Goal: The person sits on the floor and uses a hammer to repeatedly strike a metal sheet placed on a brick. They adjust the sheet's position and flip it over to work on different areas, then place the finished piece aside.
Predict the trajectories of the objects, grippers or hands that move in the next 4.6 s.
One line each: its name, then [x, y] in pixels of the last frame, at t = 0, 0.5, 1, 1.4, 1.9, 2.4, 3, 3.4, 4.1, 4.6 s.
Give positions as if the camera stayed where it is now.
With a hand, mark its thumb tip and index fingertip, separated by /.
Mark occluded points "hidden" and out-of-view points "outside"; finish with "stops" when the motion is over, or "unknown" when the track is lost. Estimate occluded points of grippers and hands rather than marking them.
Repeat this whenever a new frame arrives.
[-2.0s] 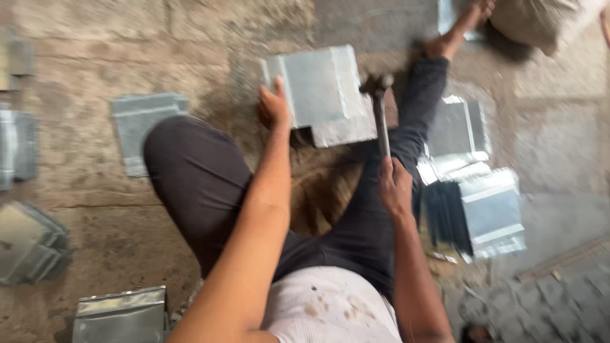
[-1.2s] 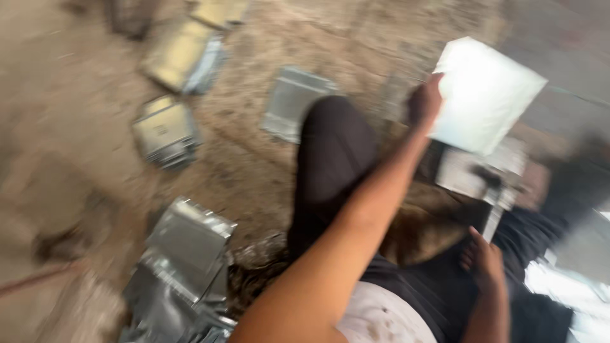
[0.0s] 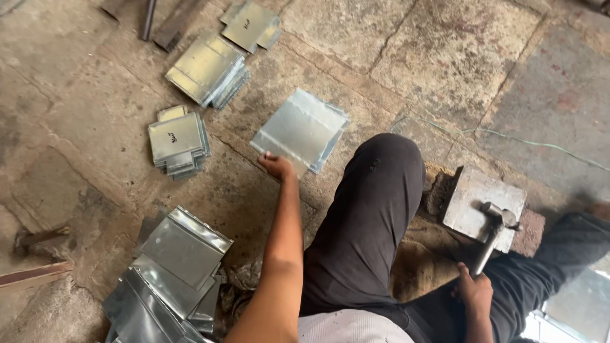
ball-peen hammer: [491, 241] [494, 222] [573, 282] [573, 282] [573, 282] [573, 282] [573, 282] [573, 282] [569, 271] [517, 252]
ribbed silver metal sheet: [298, 131] [328, 124] stops
ribbed silver metal sheet: outside outside outside outside outside outside [510, 237] [472, 202] [460, 193] [472, 188]
left hand: [269, 154]/[266, 156] [305, 177]/[298, 178] [330, 112]/[335, 107] [485, 214]/[499, 203] [459, 217]/[466, 205] [461, 226]/[467, 213] [454, 161]/[434, 139] [424, 170]/[413, 161] [417, 166]/[404, 157] [432, 185]/[405, 161]
right hand: [462, 264]/[461, 279] [470, 251]/[487, 247] [518, 325]/[524, 322] outside outside outside [477, 245]/[472, 236] [486, 260]/[493, 259] [485, 285]/[495, 289] [478, 269]/[485, 261]

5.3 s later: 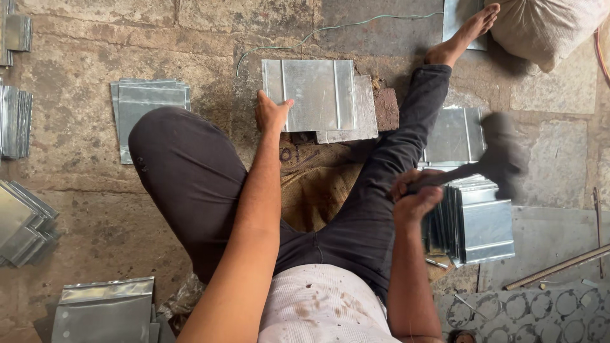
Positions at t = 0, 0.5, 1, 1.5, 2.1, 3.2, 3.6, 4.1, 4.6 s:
ball-peen hammer: [464, 171] [406, 133] [373, 137] [375, 127] [369, 133] [379, 115] [387, 108] [394, 107] [373, 114]
ribbed silver metal sheet: [308, 95] [307, 94] [305, 94] [306, 94] [306, 93] [310, 101] [310, 100] [317, 103] [312, 104]
right hand: [432, 191]/[408, 185] [389, 157]/[377, 166] [379, 151]/[371, 162] [378, 148]/[370, 164] [376, 141]/[370, 157] [385, 128]/[377, 147] [389, 124]/[380, 143] [386, 130]/[377, 146] [381, 124]/[376, 142]

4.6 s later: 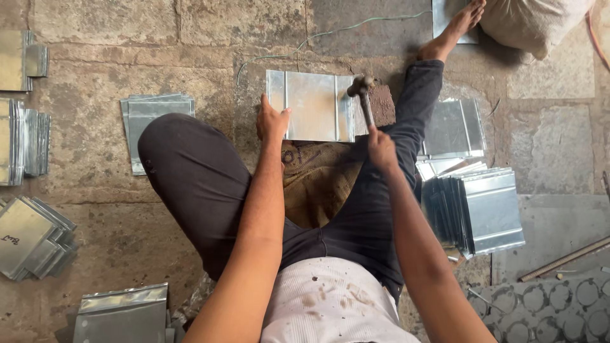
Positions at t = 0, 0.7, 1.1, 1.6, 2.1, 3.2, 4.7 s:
ball-peen hammer: [367, 110] [370, 103] [373, 98] [363, 144] [354, 148] [556, 230] [554, 187]
left hand: [289, 110]/[260, 93] [290, 114]/[264, 99] [289, 110]/[263, 98] [293, 107]/[266, 103] [297, 106]/[268, 105] [298, 104]/[268, 100] [300, 104]/[273, 100]
right hand: [378, 122]/[374, 140] [378, 117]/[375, 135] [378, 119]/[373, 140] [359, 161]/[361, 169] [351, 183]/[354, 181] [514, 226]/[481, 192] [509, 199]/[480, 182]

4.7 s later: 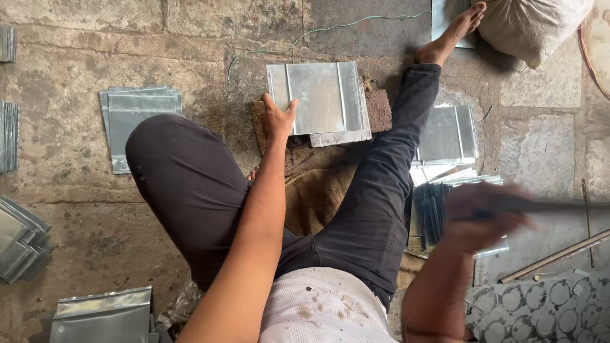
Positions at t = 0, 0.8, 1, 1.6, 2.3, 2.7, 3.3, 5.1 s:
ball-peen hammer: [553, 209] [563, 226] [556, 226] [536, 227] [565, 219] [403, 100] [355, 135] [506, 116]
ribbed silver metal sheet: [314, 98] [317, 99] [317, 97] [316, 97] [315, 98] [312, 102] [314, 103] [319, 115]
left hand: [295, 101]/[267, 95] [299, 100]/[269, 92] [298, 102]/[270, 94] [298, 101]/[268, 90] [296, 102]/[269, 93] [291, 104]/[263, 93] [294, 105]/[267, 93] [302, 112]/[271, 107]
right hand: [509, 217]/[480, 198] [523, 220]/[493, 193] [416, 178]/[404, 173] [489, 196]/[466, 172] [522, 216]/[494, 187] [397, 157]/[394, 157] [373, 162]/[368, 172] [465, 168]/[450, 152]

